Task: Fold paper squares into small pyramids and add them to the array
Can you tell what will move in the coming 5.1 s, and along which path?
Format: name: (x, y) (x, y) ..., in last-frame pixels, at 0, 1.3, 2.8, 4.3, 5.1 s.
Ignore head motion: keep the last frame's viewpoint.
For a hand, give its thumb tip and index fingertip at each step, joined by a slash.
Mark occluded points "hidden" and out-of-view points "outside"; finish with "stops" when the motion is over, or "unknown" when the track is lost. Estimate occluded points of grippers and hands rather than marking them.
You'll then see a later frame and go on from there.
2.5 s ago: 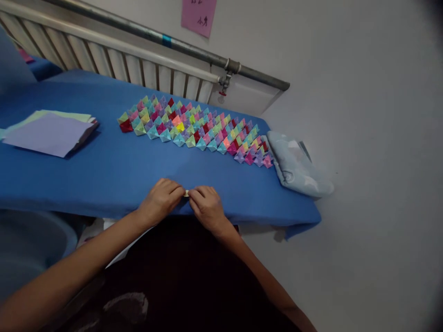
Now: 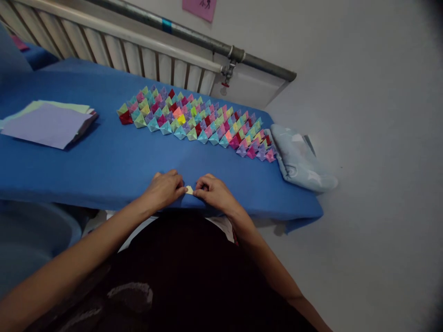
left hand: (186, 187)/(180, 190) (179, 188)/(178, 190) (177, 187)/(174, 189) (187, 188)/(187, 191) (195, 183)/(190, 179)
right hand: (195, 192)/(196, 192) (185, 189)/(189, 189) (192, 193)/(194, 188) (195, 186)/(193, 192) (199, 182)/(194, 186)

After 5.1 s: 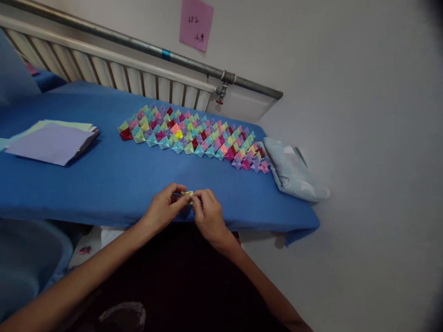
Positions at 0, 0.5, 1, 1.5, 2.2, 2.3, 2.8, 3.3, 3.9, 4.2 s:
pale yellow folded paper pyramid: (189, 196) (186, 195) (184, 194) (187, 204) (187, 205) (187, 205) (184, 194) (184, 208) (188, 203) (186, 203)
left hand: (191, 196)/(187, 192) (187, 196)/(185, 189) (182, 194)/(184, 186) (187, 202)/(193, 196) (186, 199)/(187, 201) (186, 198)/(187, 201) (185, 191)/(183, 189) (183, 202)/(189, 201) (188, 197)/(189, 202) (186, 195)/(190, 197)
right hand: (195, 195)/(190, 199) (194, 197)/(190, 200) (196, 197)/(195, 200) (192, 200)/(188, 202) (191, 198)/(189, 204) (190, 197)/(188, 204) (190, 203)/(189, 202) (192, 203)/(189, 208) (196, 197)/(190, 200) (193, 196)/(189, 200)

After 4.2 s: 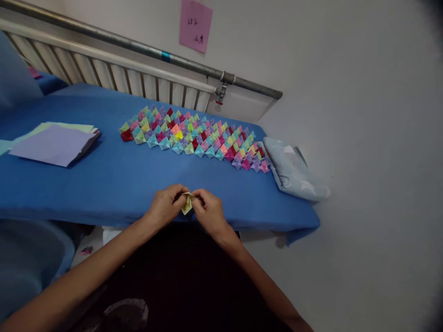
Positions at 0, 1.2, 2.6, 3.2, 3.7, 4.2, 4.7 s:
pale yellow folded paper pyramid: (187, 203) (189, 196) (189, 194) (195, 201) (196, 201) (200, 200) (199, 195)
left hand: (186, 195)/(190, 197) (178, 197)/(187, 197) (173, 194)/(179, 192) (172, 194)/(178, 190) (193, 197)/(192, 194) (196, 199)/(194, 199) (196, 191)/(192, 195)
right hand: (194, 196)/(189, 200) (200, 202)/(191, 195) (188, 203)/(186, 199) (209, 203)/(199, 206) (216, 199)/(212, 197) stops

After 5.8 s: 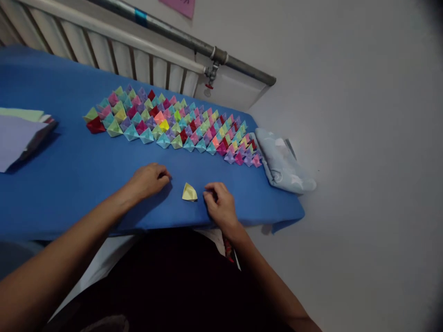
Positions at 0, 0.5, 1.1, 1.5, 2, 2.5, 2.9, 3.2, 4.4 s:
pale yellow folded paper pyramid: (189, 193) (189, 190) (193, 190) (218, 181) (217, 177) (221, 155) stops
lavender paper square: (14, 138) (14, 138) (14, 138) (14, 138) (14, 138) (14, 138) (14, 138) (14, 138) outside
left hand: (166, 176)/(170, 178) (164, 169)/(167, 169) (162, 169)/(166, 171) (162, 169)/(164, 171) (164, 169)/(165, 170) (164, 168)/(165, 170) (165, 168)/(165, 170) (163, 166)/(166, 169) (32, 140)/(44, 145)
right hand: (207, 190)/(203, 189) (191, 190)/(192, 195) (195, 189)/(194, 191) (235, 174)/(230, 174) (225, 183)/(219, 184) (227, 161)/(223, 162) (226, 158)/(222, 159) (209, 172)/(204, 177) (193, 181)/(188, 186)

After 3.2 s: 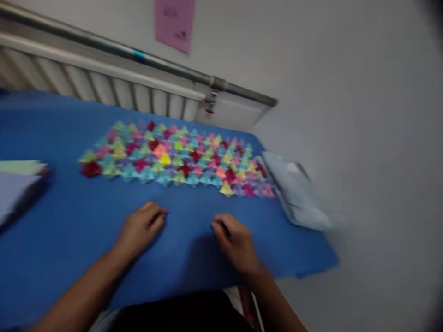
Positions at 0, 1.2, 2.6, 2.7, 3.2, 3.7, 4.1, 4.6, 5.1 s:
lavender paper square: (12, 192) outside (138, 262) (141, 261) (147, 264) (152, 251) (152, 253) (151, 257) (147, 260)
left hand: (164, 214)/(168, 215) (15, 201)/(32, 200) (138, 288)/(157, 273) (129, 292)/(145, 272) (120, 289)/(133, 262) (128, 256)/(135, 233) (135, 270)/(149, 260) (156, 277)/(161, 267) (151, 277)/(159, 276)
right hand: (218, 222)/(213, 226) (199, 231)/(193, 236) (182, 257)/(169, 251) (183, 258)/(170, 258) (185, 267)/(177, 266) (183, 248)/(183, 223) (177, 238)/(174, 224) (173, 250)/(173, 233) (185, 272)/(169, 266)

